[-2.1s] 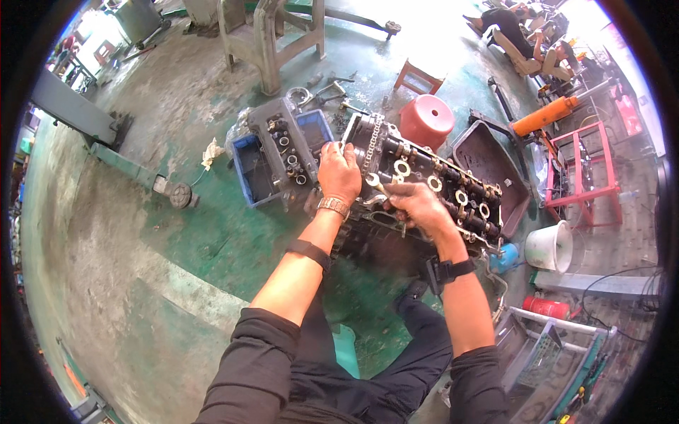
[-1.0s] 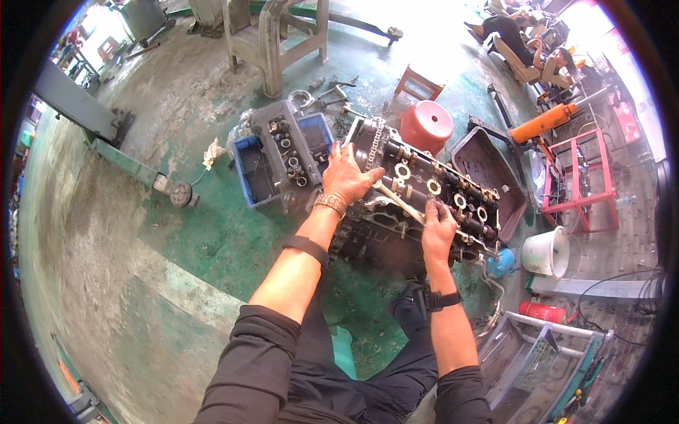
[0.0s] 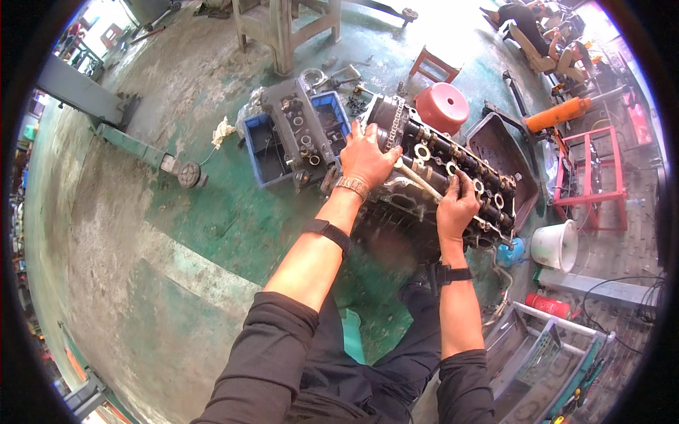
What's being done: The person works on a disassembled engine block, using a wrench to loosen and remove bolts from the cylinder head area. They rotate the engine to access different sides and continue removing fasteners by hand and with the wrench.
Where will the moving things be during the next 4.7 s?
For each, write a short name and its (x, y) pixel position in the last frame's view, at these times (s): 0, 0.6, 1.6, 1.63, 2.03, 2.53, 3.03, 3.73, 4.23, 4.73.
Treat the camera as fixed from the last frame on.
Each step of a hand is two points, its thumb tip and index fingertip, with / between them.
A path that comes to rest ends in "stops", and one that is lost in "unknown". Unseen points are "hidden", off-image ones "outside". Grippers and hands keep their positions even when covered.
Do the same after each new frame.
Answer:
silver combination wrench: (422, 183) (419, 142) (424, 165) (423, 165) (430, 145) (421, 167) (408, 163) (426, 158) (425, 151) (425, 148)
left hand: (398, 150)/(369, 124) (407, 149)/(371, 127) (399, 145)/(366, 126) (399, 142)/(367, 126) (385, 134)/(365, 125) (395, 148)/(362, 123) stops
right hand: (457, 174)/(459, 168) (428, 91)/(432, 89) (439, 176)/(445, 170) (439, 179)/(446, 174) (445, 160)/(450, 161) (426, 176)/(421, 177) (410, 178)/(410, 174) (435, 167)/(437, 171) (437, 158)/(436, 161) (437, 145)/(438, 163)

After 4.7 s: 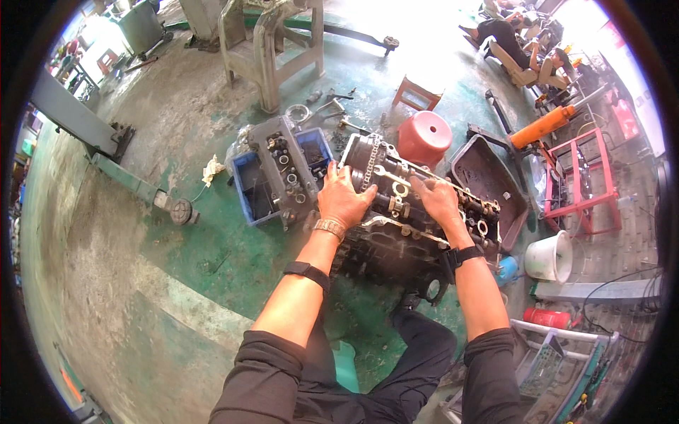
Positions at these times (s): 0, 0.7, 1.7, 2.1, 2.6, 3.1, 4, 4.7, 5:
silver combination wrench: (404, 182) (405, 182) (391, 153) (406, 153) (399, 228) (439, 180) (395, 172) (390, 167) (389, 166)
right hand: (416, 179)/(419, 195) (422, 168)/(426, 178) (386, 118)/(394, 116) (405, 118)/(419, 122) (407, 215)/(427, 219) (445, 191)/(447, 199) (399, 176)/(400, 185) (390, 172)/(390, 176) (388, 174)/(390, 172)

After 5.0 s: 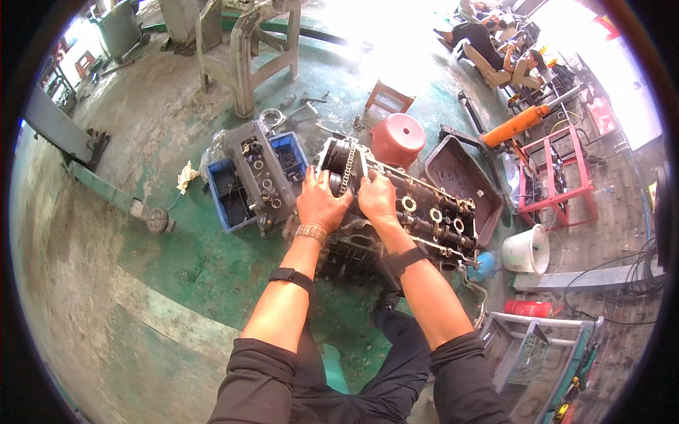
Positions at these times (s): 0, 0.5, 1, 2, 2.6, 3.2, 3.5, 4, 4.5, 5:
silver combination wrench: (365, 169) (364, 166) (365, 166) (368, 164) (372, 163) (379, 164) (387, 166) (373, 134) (387, 135) (383, 168)
right hand: (365, 177)/(367, 174) (364, 179)/(367, 170) (361, 180)/(367, 173) (369, 187)/(369, 172) (372, 182)/(378, 175) (382, 180)/(384, 176) (395, 177)/(390, 160) (375, 124)/(370, 120) (388, 136)/(390, 136) (390, 177)/(392, 176)

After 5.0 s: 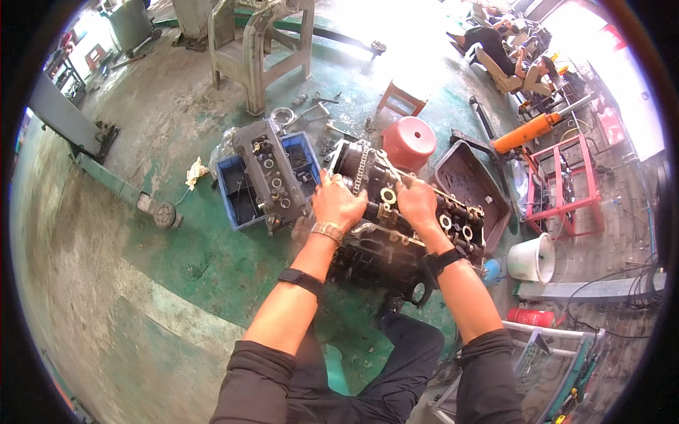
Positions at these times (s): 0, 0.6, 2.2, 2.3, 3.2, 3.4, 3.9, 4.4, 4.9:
silver combination wrench: (395, 173) (394, 171) (495, 274) (491, 272) (391, 200) (381, 195) (380, 202) (378, 196) (382, 185)
left hand: (363, 193)/(334, 176) (361, 190)/(335, 174) (367, 183)/(345, 168) (367, 183)/(344, 168) (342, 171)/(326, 166) (336, 171)/(323, 166) (328, 175)/(319, 170) stops
right hand: (401, 182)/(403, 181) (403, 177)/(402, 175) (497, 292)/(494, 288) (493, 290)/(490, 285) (394, 212)/(397, 209) (387, 209)/(388, 207) (384, 214)/(384, 212) (385, 210)/(385, 209) (394, 189)/(393, 187)

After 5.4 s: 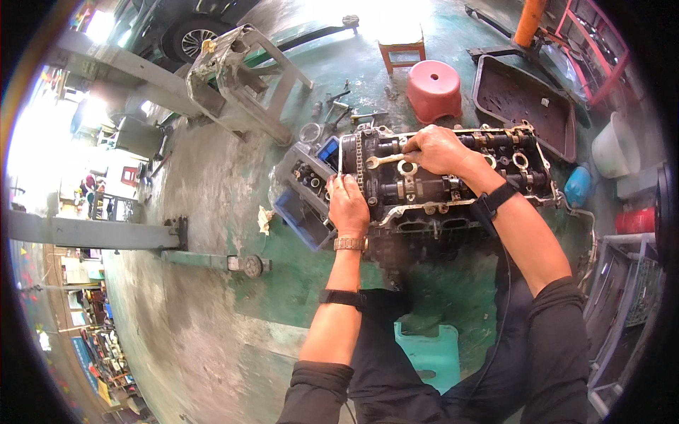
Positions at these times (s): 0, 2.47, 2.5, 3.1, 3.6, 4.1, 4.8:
silver combination wrench: (396, 158) (403, 209) (403, 210) (394, 208) (385, 179) (408, 166) (402, 210)
right hand: (410, 157)/(409, 152) (420, 222)/(421, 216) (419, 223)/(420, 217) (417, 223)/(404, 208) (408, 169)/(398, 167) (427, 175)/(429, 167) (418, 224)/(417, 219)

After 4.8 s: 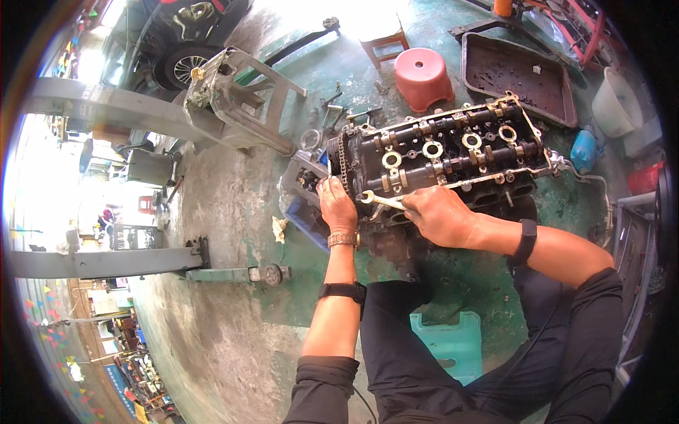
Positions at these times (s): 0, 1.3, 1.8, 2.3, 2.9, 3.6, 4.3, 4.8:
silver combination wrench: (393, 202) (377, 183) (391, 150) (395, 168) (379, 175) (376, 153) (390, 131) (394, 139)
left hand: (335, 181)/(332, 179) (354, 176)/(333, 180) (355, 177)/(331, 180) (357, 180)/(333, 178) (357, 181)/(333, 177) (357, 181)/(336, 178) (358, 181)/(335, 177) (362, 178)/(334, 176)
right hand: (410, 215)/(409, 209) (400, 171)/(391, 172) (405, 154)/(408, 150) (412, 174)/(407, 171) (393, 185)/(394, 187) (391, 151)/(390, 149) (398, 133)/(402, 128) (413, 145)/(405, 141)

